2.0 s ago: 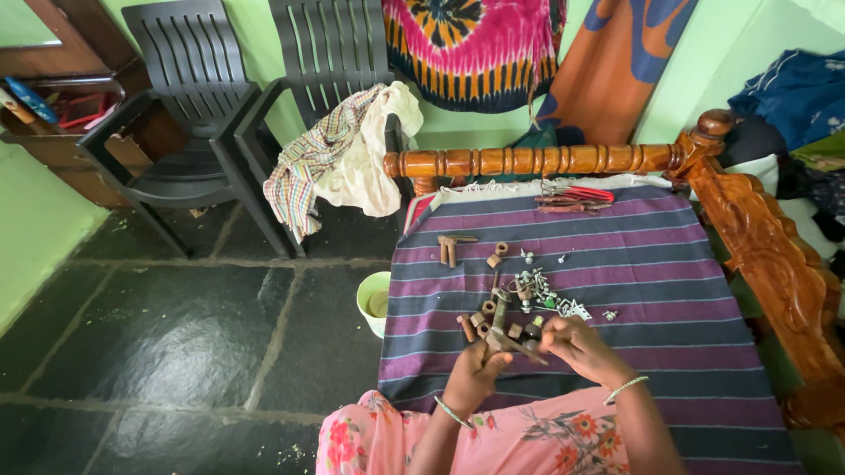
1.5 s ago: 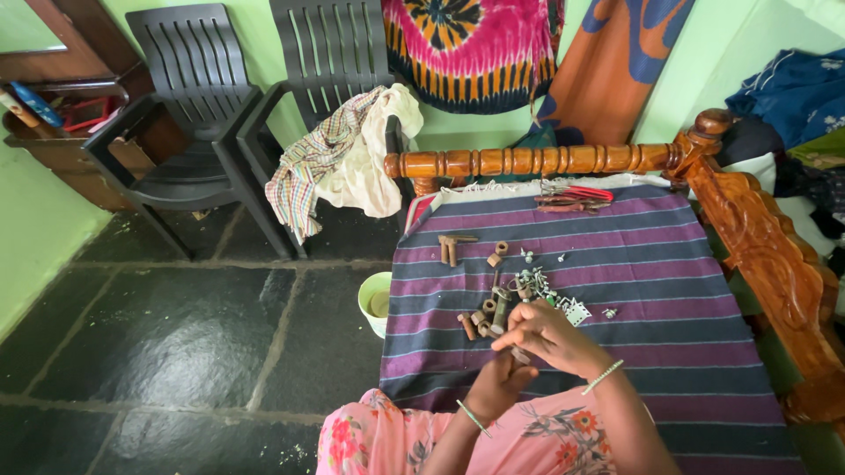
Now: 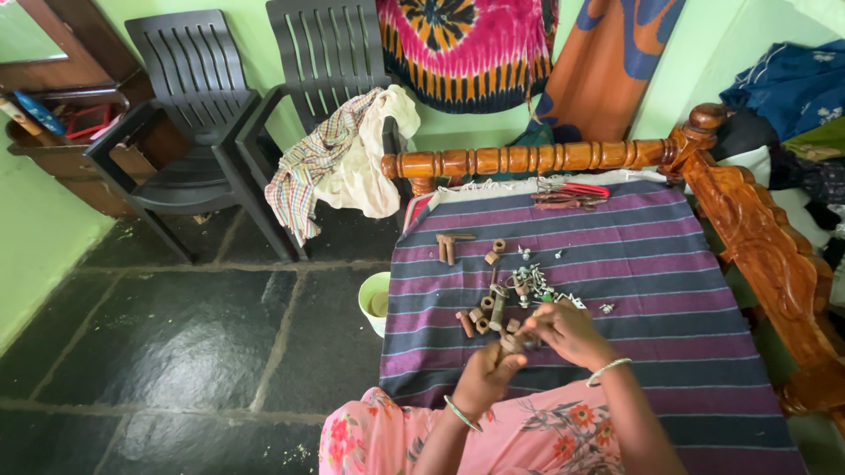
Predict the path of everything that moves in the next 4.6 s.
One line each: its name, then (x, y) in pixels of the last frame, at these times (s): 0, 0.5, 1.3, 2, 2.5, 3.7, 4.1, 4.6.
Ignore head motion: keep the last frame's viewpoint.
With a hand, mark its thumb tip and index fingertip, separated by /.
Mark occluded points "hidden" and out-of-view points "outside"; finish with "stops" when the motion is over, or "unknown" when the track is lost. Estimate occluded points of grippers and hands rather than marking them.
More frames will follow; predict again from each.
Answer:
long rusty bolt: (514, 342) (509, 343) (515, 343) (514, 347) (508, 344) (495, 328) (470, 320) (464, 219)
left hand: (522, 357)/(518, 360) (517, 350)/(520, 347) (505, 345)/(504, 349) (531, 370)/(522, 375) (511, 352)/(511, 360) (489, 341)/(483, 344) (464, 340)/(455, 339) (464, 234)/(461, 238)
right hand: (529, 322)/(530, 326) (531, 339)/(526, 344) (546, 333)/(554, 343) (515, 332)/(523, 333) (524, 338)/(533, 341) (507, 341)/(507, 330) (485, 307)/(483, 305) (529, 254)/(523, 251)

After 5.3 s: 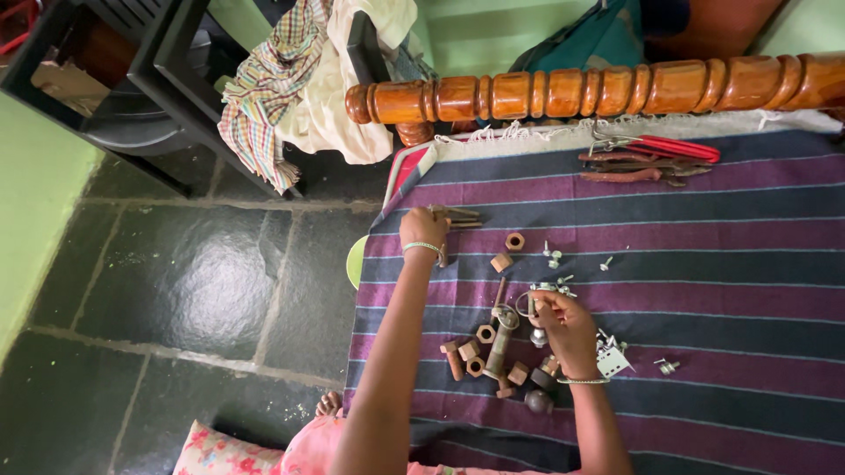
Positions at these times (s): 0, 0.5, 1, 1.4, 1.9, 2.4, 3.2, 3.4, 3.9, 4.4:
rusty hex nut: (515, 241) (515, 241) (515, 241) (515, 241) (515, 241) (519, 263) (526, 304) stops
bunch of small silver screws: (554, 290) (554, 290) (554, 290) (554, 290) (554, 290) (556, 301) (570, 357) stops
small metal plate with holes: (611, 362) (611, 362) (611, 362) hidden hidden hidden hidden (608, 377) (604, 384) (604, 384)
left hand: (443, 214)/(434, 221) (438, 214)/(434, 215) (432, 211)/(430, 210) (434, 225)/(427, 213) (458, 249)/(443, 220) (546, 280)/(562, 259) (554, 359)/(573, 329) (558, 376)/(561, 358) stops
right hand: (540, 304)/(532, 296) (555, 299)/(554, 288) (558, 298)/(556, 287) (568, 296)/(565, 286) (597, 298)/(618, 275) (567, 293)/(575, 255) (573, 342)/(559, 329) (580, 336)/(571, 324) (617, 326)/(624, 329) (575, 328)/(573, 329)

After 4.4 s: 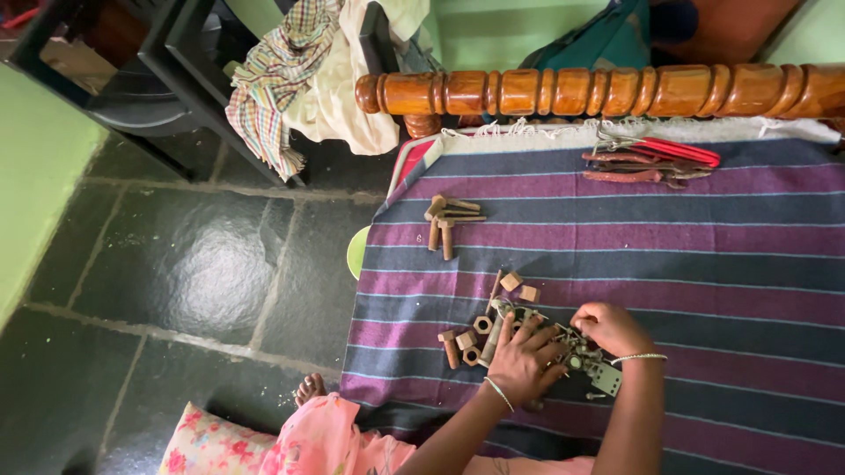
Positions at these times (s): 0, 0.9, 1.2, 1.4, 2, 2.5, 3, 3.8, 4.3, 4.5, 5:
rusty hex nut: (511, 281) (507, 288) (475, 325) (455, 355) (421, 425) outside outside outside outside outside outside
left hand: (564, 369)/(564, 345) (509, 294)/(508, 269) (468, 336)/(475, 311) (438, 371)/(457, 344) (440, 446)/(428, 405) (368, 461)/outside outside outside outside outside outside
right hand: (578, 323)/(576, 324) (575, 313)/(577, 313) (579, 302)/(580, 305) (577, 300)/(582, 288) (431, 471)/(434, 443) outside outside outside outside outside outside

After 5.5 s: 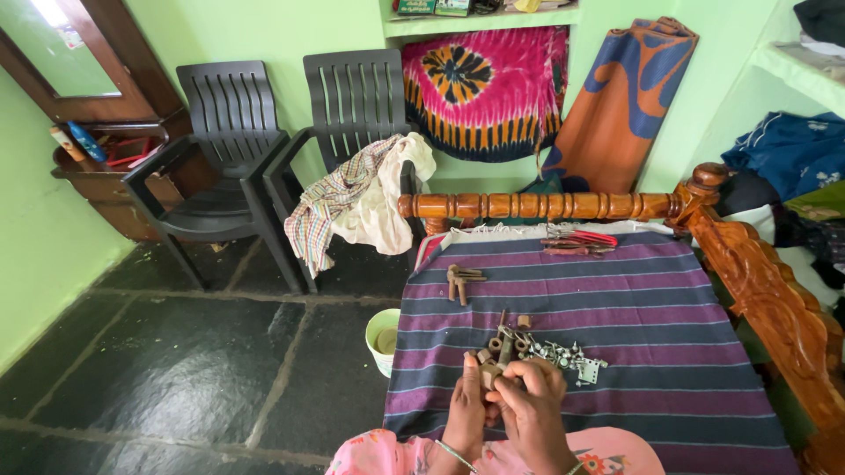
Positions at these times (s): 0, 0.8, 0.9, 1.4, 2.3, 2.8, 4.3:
rusty hex nut: (490, 377) (511, 374) (506, 372) (505, 367) (498, 372) (502, 362) (521, 301)
left hand: (467, 362)/(501, 387) (515, 383)/(503, 363) (508, 382)/(498, 369) (503, 377)/(510, 389) (481, 362)/(495, 377) (499, 367)/(510, 371) (498, 398)/(496, 408)
right hand: (502, 397)/(498, 380) (533, 371)/(514, 376) (527, 371)/(505, 373) (510, 380)/(508, 371) (499, 391)/(501, 376) (511, 377)/(507, 367) (518, 306)/(525, 303)

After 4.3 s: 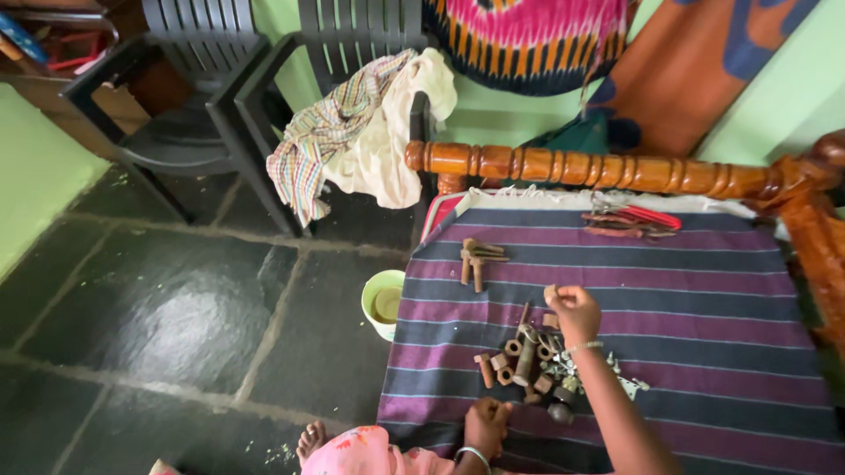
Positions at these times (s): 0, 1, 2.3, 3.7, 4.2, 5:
rusty hex nut: (553, 294) (525, 271) stops
rusty hex nut: (551, 321) (551, 321) (517, 444) outside outside outside
left hand: (510, 403)/(506, 413) (514, 405)/(502, 413) (501, 405)/(522, 419) outside/(550, 462) (517, 456)/(544, 455) outside
right hand: (548, 296)/(556, 293) (553, 294)/(552, 298) (520, 441)/(519, 429) (552, 466)/(544, 461) outside (575, 468)/(543, 462)

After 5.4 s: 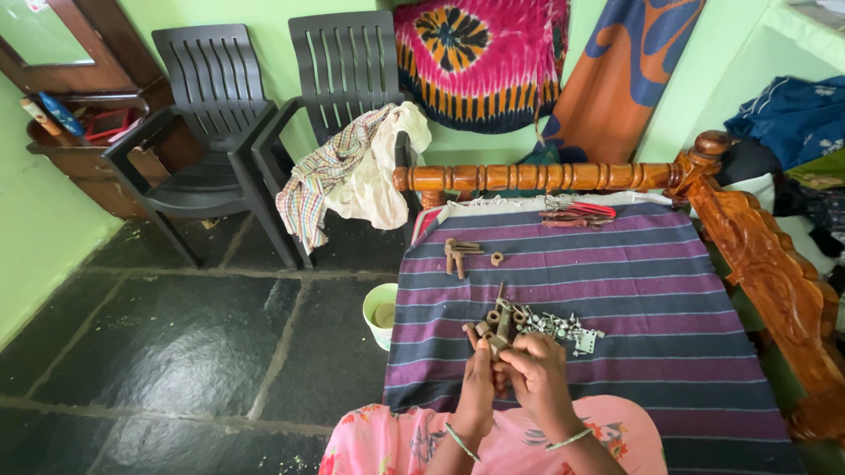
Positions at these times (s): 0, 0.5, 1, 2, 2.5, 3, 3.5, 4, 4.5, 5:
rusty hex nut: (496, 346) (505, 341) (511, 349) (512, 345) (515, 341) (513, 340) (526, 291) (525, 267) (516, 262) (514, 258)
left hand: (482, 344)/(500, 365) (509, 353)/(513, 352) (523, 360)/(508, 343) (510, 355)/(522, 361) (518, 358)/(522, 364) (501, 360)/(507, 371) (490, 369)/(499, 375) (491, 380)/(500, 385) stops
right hand: (507, 364)/(504, 354) (520, 346)/(510, 348) (525, 346)/(517, 357) (519, 354)/(519, 351) (530, 341)/(514, 337) (515, 344)/(512, 333) (520, 296)/(526, 291) (517, 271)/(522, 262) (512, 270)/(512, 256) (502, 305)/(500, 301)

